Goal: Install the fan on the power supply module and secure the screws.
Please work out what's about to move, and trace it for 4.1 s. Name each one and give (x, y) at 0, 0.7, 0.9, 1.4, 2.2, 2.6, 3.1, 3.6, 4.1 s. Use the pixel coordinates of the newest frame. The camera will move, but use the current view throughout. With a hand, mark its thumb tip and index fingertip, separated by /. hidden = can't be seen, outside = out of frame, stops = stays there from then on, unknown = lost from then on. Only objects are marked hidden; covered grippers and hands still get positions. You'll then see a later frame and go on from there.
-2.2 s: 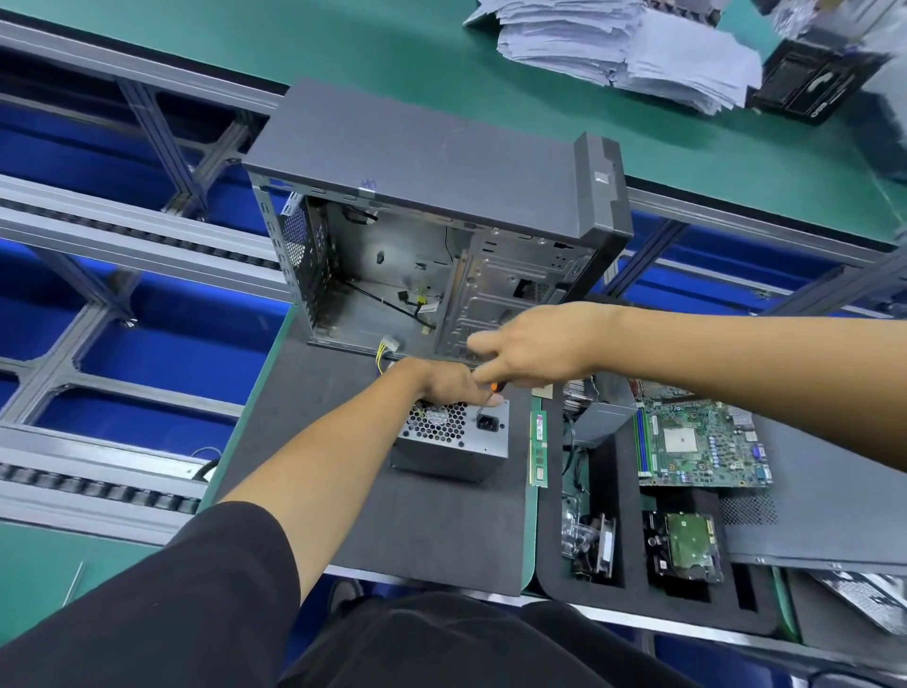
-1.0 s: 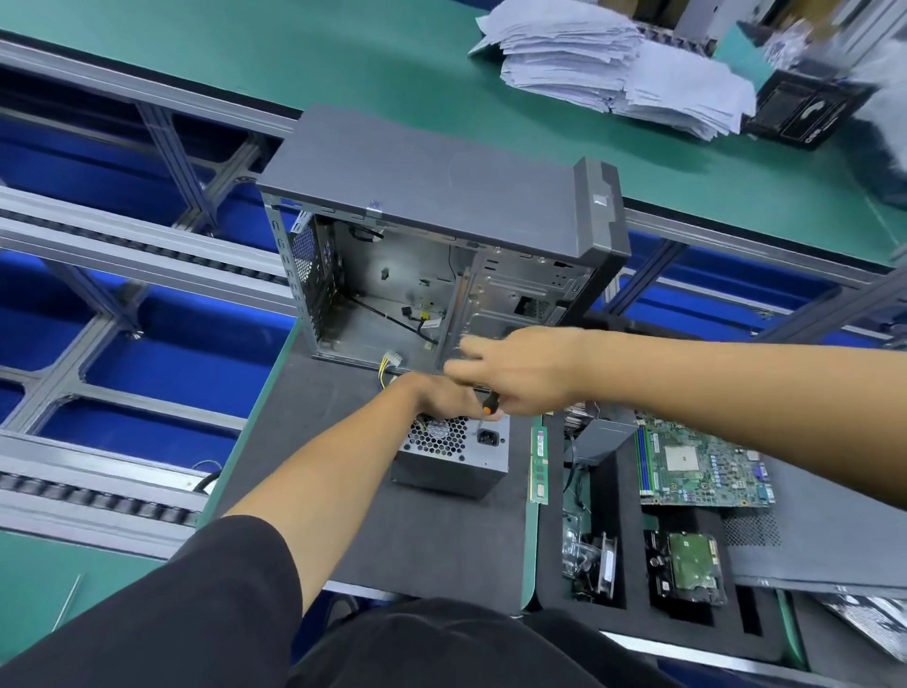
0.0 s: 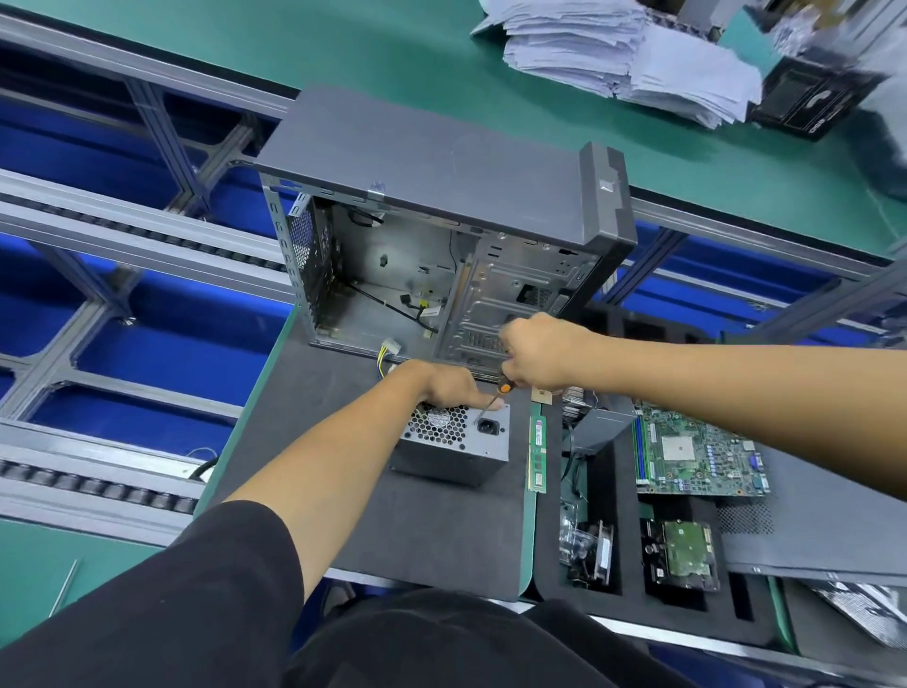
orange and black screwdriver: (506, 387) (503, 387) (502, 387) (487, 396) (504, 377) (529, 365) (529, 395) (518, 433) (540, 470)
power supply module with cables: (452, 438) (452, 438) (453, 439) (452, 439) (451, 439) (453, 438) (452, 438) (463, 415) (458, 435)
left hand: (502, 406)/(459, 412) (508, 411)/(486, 408) (505, 402)/(464, 411) (482, 406)/(480, 399) (507, 404)/(464, 411) (475, 417)/(475, 405) (476, 432)/(490, 402) (460, 455)/(486, 441) (472, 448)/(477, 431)
right hand: (511, 368)/(521, 364) (496, 386)/(489, 378) (508, 368)/(521, 370) (486, 389)/(477, 378) (510, 360)/(522, 354) (544, 348)/(559, 346) (547, 420)/(546, 404) (525, 469)/(525, 443) (535, 485)/(524, 486)

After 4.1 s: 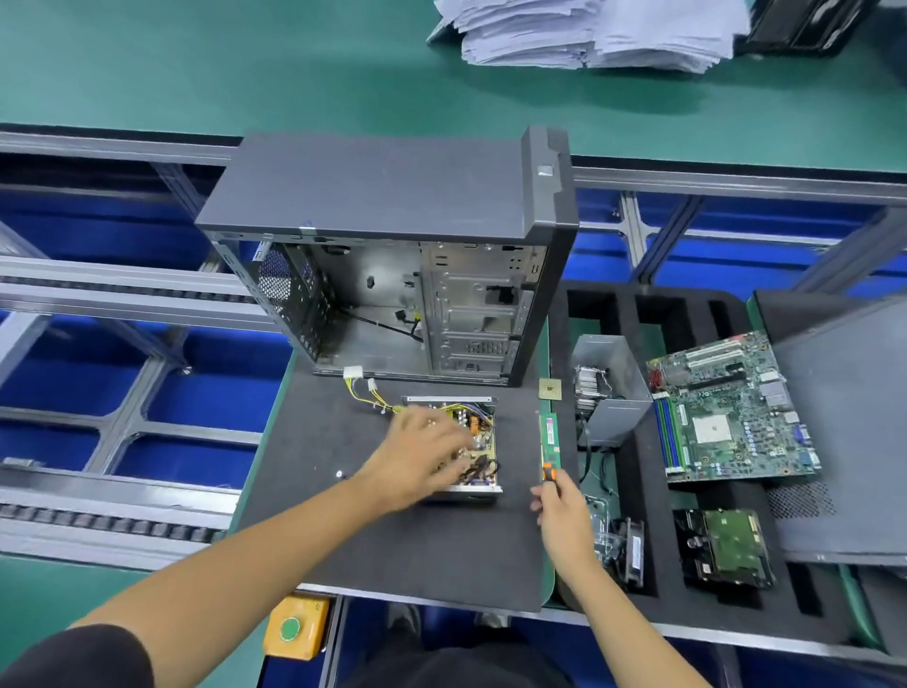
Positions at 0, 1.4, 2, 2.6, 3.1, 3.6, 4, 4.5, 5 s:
orange and black screwdriver: (548, 471) (471, 524) (471, 522) (460, 521) (447, 517) (454, 514) (454, 511) (480, 496) (653, 369)
power supply module with cables: (451, 447) (469, 487) (457, 492) (457, 491) (461, 490) stops
left hand: (465, 458)/(471, 441) (557, 396)/(555, 396) (538, 442)/(559, 387) (509, 437)/(506, 439) (533, 453)/(531, 451) (519, 435)/(512, 436) (497, 413)/(489, 412) (495, 410)/(475, 416) (503, 413)/(485, 416)
right hand: (545, 488)/(533, 490) (486, 542)/(461, 522) (486, 545)/(466, 528) (478, 542)/(469, 530) (468, 539)/(470, 534) (466, 548)/(475, 527) (466, 546)/(477, 526) (492, 499)/(506, 504) (636, 382)/(640, 395)

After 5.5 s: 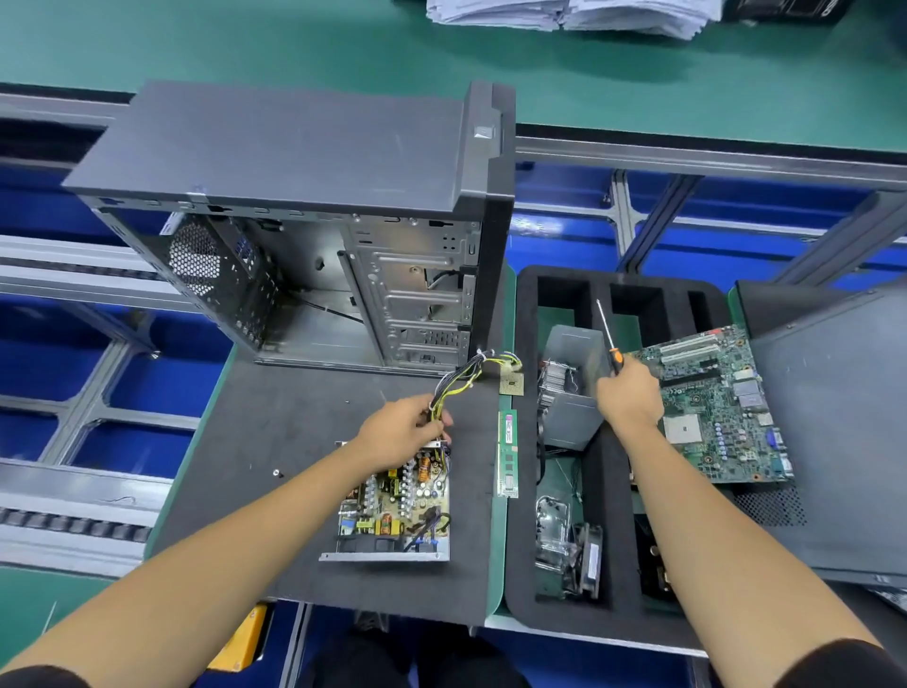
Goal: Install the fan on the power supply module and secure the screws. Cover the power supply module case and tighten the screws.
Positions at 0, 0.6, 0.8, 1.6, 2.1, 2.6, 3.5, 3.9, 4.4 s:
orange and black screwdriver: (615, 353) (622, 353) (630, 350) (521, 513) (508, 429) (452, 452) (448, 459) (457, 463) (460, 452)
power supply module with cables: (393, 499) (381, 502) (383, 501) (384, 560) stops
gray metal power supply cover: (574, 386) (576, 382) (576, 377) (461, 417) (375, 456) (358, 492) (360, 503) (368, 510) (364, 490)
left hand: (440, 425)/(446, 424) (377, 392)/(356, 386) (377, 423)/(339, 401) (446, 359)/(472, 397) (352, 439)/(376, 439) (314, 478)/(340, 454) (322, 485)/(338, 473) (331, 493)/(338, 478) (322, 475)/(336, 467)
right hand: (614, 379)/(611, 380) (621, 379)/(616, 384) (631, 374)/(626, 383) (549, 457)/(548, 483) (481, 428)/(484, 434) (413, 473)/(422, 481) (420, 478)/(422, 498) (434, 491)/(437, 507) (427, 469)/(427, 479)

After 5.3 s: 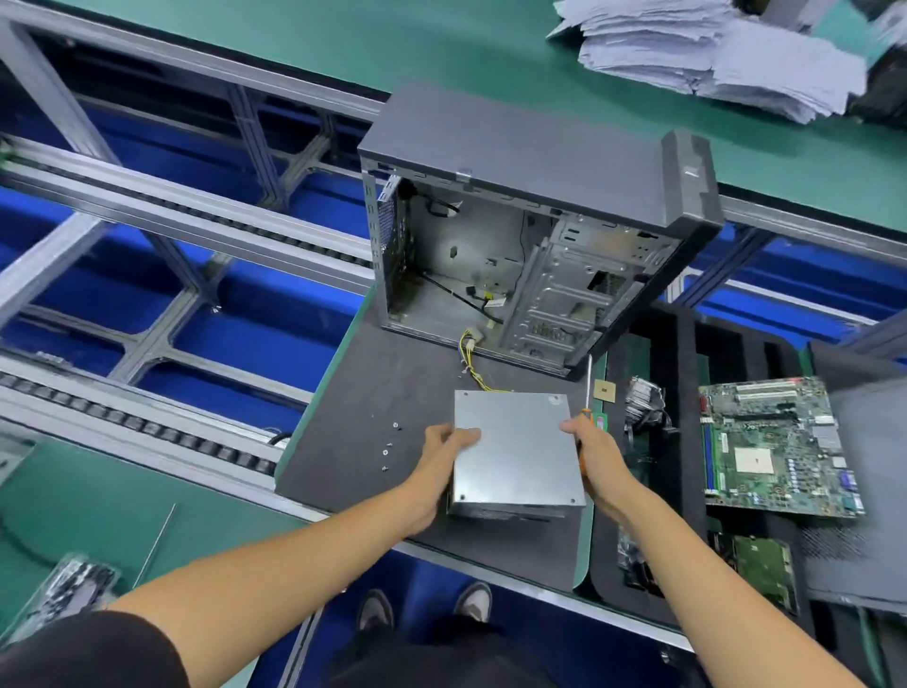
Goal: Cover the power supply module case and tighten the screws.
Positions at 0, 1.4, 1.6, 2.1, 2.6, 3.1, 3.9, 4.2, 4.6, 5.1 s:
orange and black screwdriver: (587, 413) (591, 419) (588, 420) (580, 421) (584, 416) (591, 421) (586, 429) (580, 441) (591, 446) (618, 433)
power supply module with cables: (507, 512) (507, 512) (507, 512) (507, 512) (507, 512) (507, 512) (508, 464) (509, 465) (509, 463) (537, 459)
gray metal power supply cover: (516, 448) (518, 448) (517, 449) (513, 452) (514, 453) (513, 454) (508, 458) (510, 459) (513, 457) (542, 449)
left hand: (480, 433)/(465, 435) (484, 427)/(472, 427) (482, 429)/(472, 427) (481, 431)/(471, 415) (478, 423)/(473, 408) (480, 423)/(452, 397) (566, 435)/(548, 424) (560, 449)/(567, 402) (531, 517)/(568, 446) (538, 508)/(561, 424)
right hand: (558, 427)/(545, 437) (566, 432)/(565, 441) (565, 429)/(563, 439) (555, 435)/(566, 448) (554, 435)/(560, 444) (556, 435)/(563, 440) (549, 441)/(542, 441) (545, 471)/(549, 465) (568, 465)/(566, 467) (584, 445)/(588, 448)

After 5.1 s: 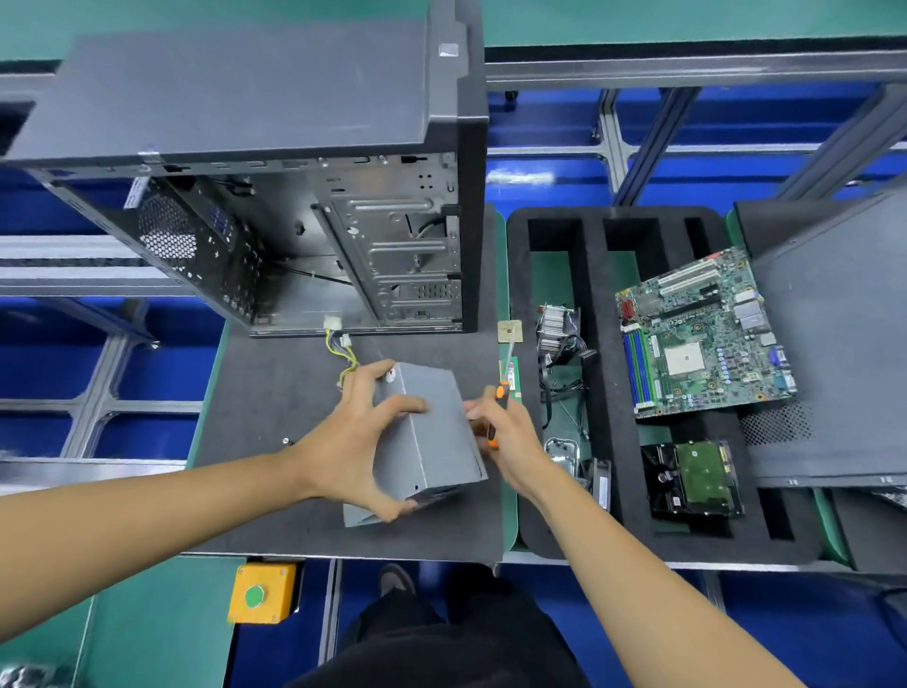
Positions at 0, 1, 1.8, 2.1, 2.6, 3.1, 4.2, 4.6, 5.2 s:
orange and black screwdriver: (503, 389) (477, 366) (477, 364) (475, 364) (486, 381) (486, 388) (474, 372) (470, 390) (470, 390)
power supply module with cables: (414, 447) (419, 445) (428, 441) (427, 441) (410, 446) (410, 446) (398, 459) stops
gray metal power supply cover: (415, 436) (422, 439) (432, 436) (430, 436) (412, 442) (412, 442) (403, 451) stops
left hand: (414, 506)/(426, 403) (428, 511)/(440, 431) (442, 505)/(445, 433) (445, 515)/(440, 436) (424, 518)/(460, 447) (436, 515)/(458, 444) (352, 458)/(324, 446) (360, 456)/(346, 444) (353, 451)/(355, 444)
right hand: (467, 414)/(475, 413) (441, 403)/(423, 379) (443, 392)/(430, 385) (445, 392)/(433, 388) (470, 382)/(466, 407) (473, 382)/(473, 412) (456, 386)/(450, 400) (446, 406)/(452, 415) (447, 404)/(440, 412)

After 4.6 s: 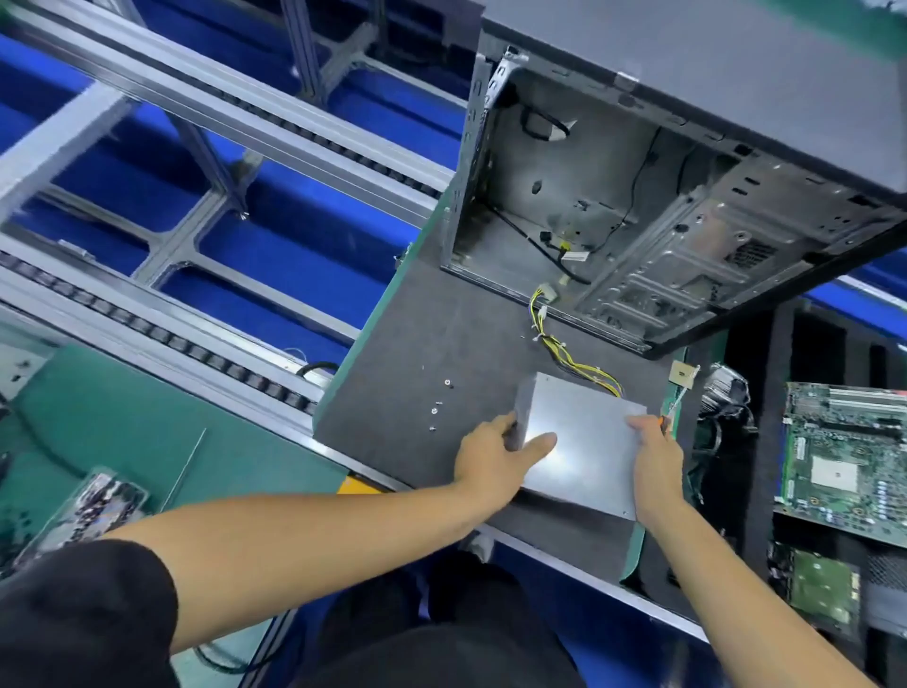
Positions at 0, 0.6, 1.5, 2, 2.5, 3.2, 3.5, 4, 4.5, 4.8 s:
orange and black screwdriver: (666, 418) (667, 419) (668, 432) (670, 438) (682, 447) (668, 368) (629, 378) (590, 375) (658, 339) (663, 337)
power supply module with cables: (574, 450) (576, 448) (580, 448) (579, 449) (589, 437) (593, 438) (594, 441) (591, 440) (580, 439) (579, 437)
gray metal power supply cover: (580, 445) (581, 444) (584, 443) (584, 444) (602, 430) (600, 433) (600, 438) (597, 440) (590, 434) (590, 432)
left hand: (551, 435)/(514, 412) (545, 427)/(525, 417) (569, 418)/(527, 418) (563, 418)/(524, 425) (598, 418)/(567, 376) (609, 420)/(581, 380) (601, 398)/(573, 367) (593, 395)/(581, 358) (616, 369)/(578, 372) (616, 374)/(587, 372)
right hand: (628, 422)/(632, 433) (630, 421)/(619, 424) (622, 428)/(622, 435) (626, 428)/(624, 433) (641, 430)/(631, 440) (623, 386)/(629, 393) (615, 388)/(612, 380) (596, 388)/(582, 374) (646, 355)/(646, 372) (646, 361)/(649, 372)

